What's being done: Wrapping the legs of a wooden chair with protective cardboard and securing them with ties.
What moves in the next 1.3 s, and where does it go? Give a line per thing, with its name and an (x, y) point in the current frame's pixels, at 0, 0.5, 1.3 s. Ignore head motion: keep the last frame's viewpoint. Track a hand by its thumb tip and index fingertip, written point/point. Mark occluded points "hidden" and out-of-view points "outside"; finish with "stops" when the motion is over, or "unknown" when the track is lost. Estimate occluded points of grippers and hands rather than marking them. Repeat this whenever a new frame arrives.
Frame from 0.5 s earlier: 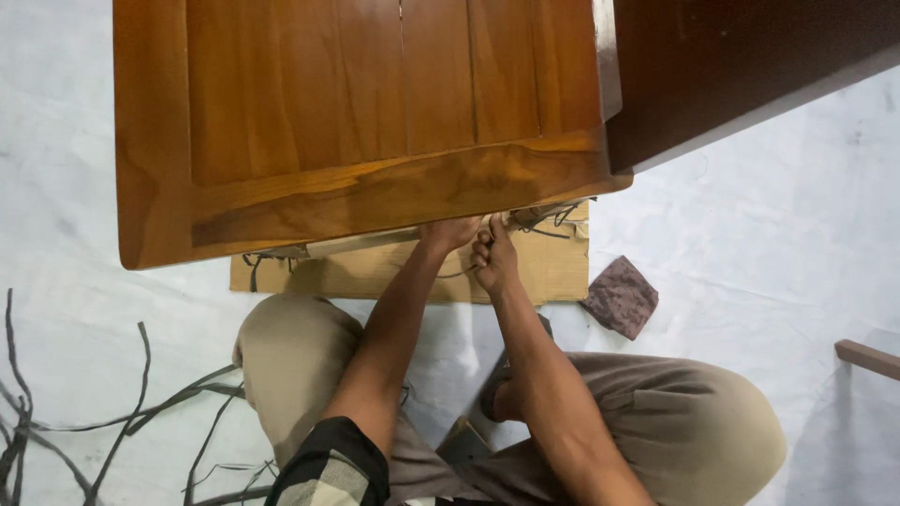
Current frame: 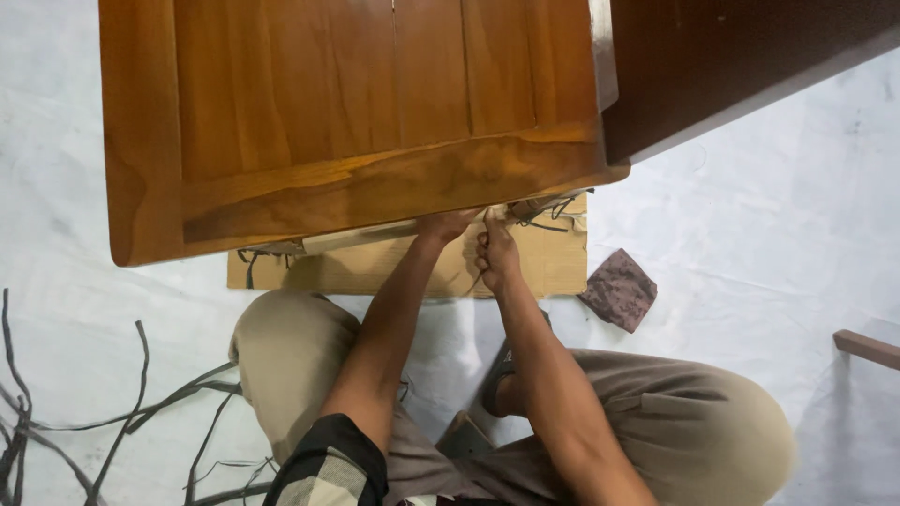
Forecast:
black tie strap: (481, 270) (480, 289) hidden
right hand: (493, 213)/(486, 225) (487, 226)/(484, 236) (498, 178)/(493, 187)

